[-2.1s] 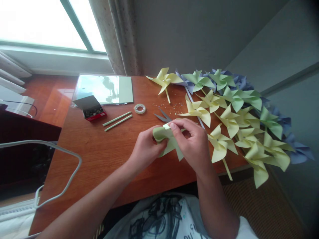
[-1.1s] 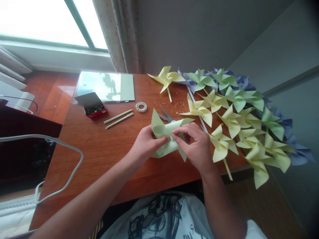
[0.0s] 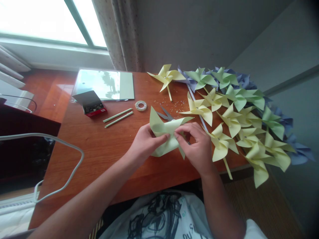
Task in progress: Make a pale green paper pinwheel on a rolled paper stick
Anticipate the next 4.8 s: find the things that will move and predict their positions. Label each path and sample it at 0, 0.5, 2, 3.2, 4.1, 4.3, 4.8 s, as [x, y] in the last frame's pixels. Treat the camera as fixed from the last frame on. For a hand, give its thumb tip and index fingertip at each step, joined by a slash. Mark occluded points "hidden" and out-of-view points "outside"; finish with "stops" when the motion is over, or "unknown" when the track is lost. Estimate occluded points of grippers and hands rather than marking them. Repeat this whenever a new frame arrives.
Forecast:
pale green paper pinwheel: [169, 135] [170, 135] [173, 136] [175, 138] [172, 134] [167, 130] [167, 129]
small metal pin: hidden hidden hidden hidden hidden [193, 130] [170, 132]
left hand: [174, 137]/[169, 132] [172, 135]/[168, 132] [175, 139]/[174, 133] [175, 145]/[180, 134] [174, 135]/[175, 130] [171, 132]/[167, 129] [173, 134]/[166, 131]
right hand: [178, 133]/[175, 135] [174, 140]/[177, 132] [177, 137]/[174, 132] [175, 143]/[176, 140] [181, 135]/[181, 134] [192, 132]/[192, 132] [174, 132]/[172, 133]

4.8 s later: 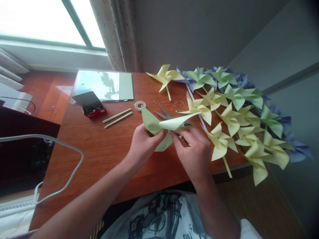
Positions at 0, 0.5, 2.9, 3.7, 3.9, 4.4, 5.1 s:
pale green paper pinwheel: [167, 129] [167, 129] [163, 136] [201, 146] [198, 148] [198, 149] [196, 150]
rolled green paper stick: [118, 120] [118, 120] [118, 120] [171, 136] [170, 138] stops
right hand: [174, 132]/[172, 133] [173, 132]/[174, 136] [167, 138]/[165, 135] [198, 136]/[195, 142] [195, 136]/[192, 143] [196, 136]/[192, 146] [198, 139]/[192, 146]

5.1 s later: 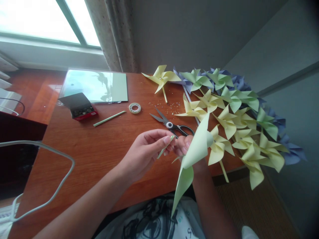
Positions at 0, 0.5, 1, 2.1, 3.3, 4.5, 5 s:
pale green paper pinwheel: [191, 157] [191, 157] [191, 157] [181, 169] [182, 169] [184, 171] [184, 170]
rolled green paper stick: [165, 147] [162, 146] [163, 147] [166, 149] [171, 153] [178, 153] [179, 153]
left hand: [174, 139]/[175, 141] [173, 137]/[172, 138] [170, 136]/[170, 136] [173, 138]/[172, 141] [179, 145]/[176, 148] [178, 152]/[177, 152] [178, 153]/[176, 153]
right hand: [194, 146]/[188, 152] [191, 145]/[187, 150] [190, 147]/[187, 150] [187, 161]/[180, 161] [187, 161]/[180, 157] [187, 161]/[179, 158] [188, 162]/[178, 160]

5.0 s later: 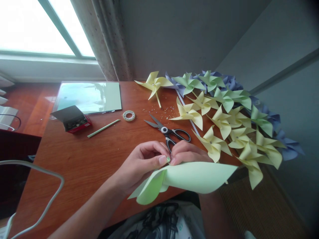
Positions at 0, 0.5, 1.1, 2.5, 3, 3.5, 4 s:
pale green paper pinwheel: [174, 179] [175, 179] [174, 178] [175, 186] [174, 183] [168, 155] [171, 140]
rolled green paper stick: [167, 162] [166, 162] [166, 162] [169, 172] [168, 167] [165, 164] [163, 162]
left hand: [168, 161]/[168, 160] [168, 160]/[168, 161] [168, 161]/[167, 162] [171, 173]/[170, 173] [169, 168]/[170, 168] [168, 160]/[171, 153] [170, 158]/[166, 152]
right hand: [178, 169]/[169, 168] [175, 170]/[169, 170] [177, 169]/[169, 171] [177, 174]/[173, 178] [178, 173]/[171, 174] [169, 156]/[175, 152] [177, 138]/[175, 133]

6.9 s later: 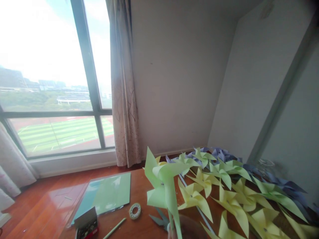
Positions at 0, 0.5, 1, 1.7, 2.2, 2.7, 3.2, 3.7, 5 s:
pale green paper pinwheel: hidden hidden hidden [158, 211] [169, 216] [166, 214] [178, 210] [164, 229] [157, 228]
small metal pin: hidden hidden hidden [158, 211] [169, 216] [166, 212] [178, 209] [165, 229] hidden

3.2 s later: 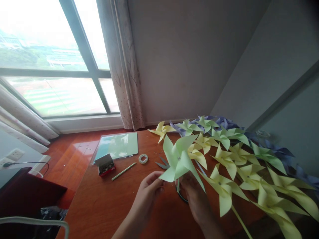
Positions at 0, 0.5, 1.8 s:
pale green paper pinwheel: [179, 159] [167, 171] [161, 170]
rolled green paper stick: [178, 184] [174, 196] [170, 193]
small metal pin: [179, 159] [167, 171] hidden
left hand: [166, 178]/[167, 176] [162, 173]/[163, 167] [159, 170]/[160, 170]
right hand: [178, 175]/[178, 182] [172, 185]/[172, 193] [170, 189]/[169, 191]

